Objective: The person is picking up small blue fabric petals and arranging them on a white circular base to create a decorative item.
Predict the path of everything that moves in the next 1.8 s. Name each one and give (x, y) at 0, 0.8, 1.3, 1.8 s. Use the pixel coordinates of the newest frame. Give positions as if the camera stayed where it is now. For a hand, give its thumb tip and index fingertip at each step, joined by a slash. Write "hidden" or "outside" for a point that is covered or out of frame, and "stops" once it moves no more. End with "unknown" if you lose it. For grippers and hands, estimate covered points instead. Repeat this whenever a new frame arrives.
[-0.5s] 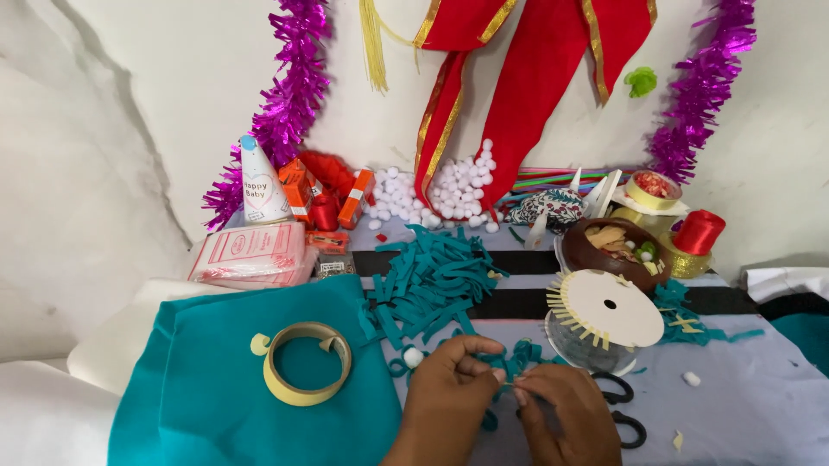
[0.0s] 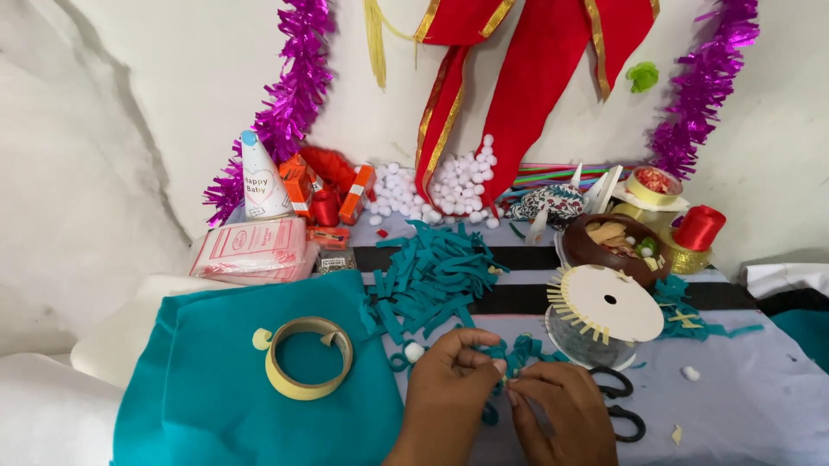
right hand: (514, 396)/(511, 387) (508, 398)/(511, 375) (526, 377)/(520, 375) (525, 378)/(523, 366)

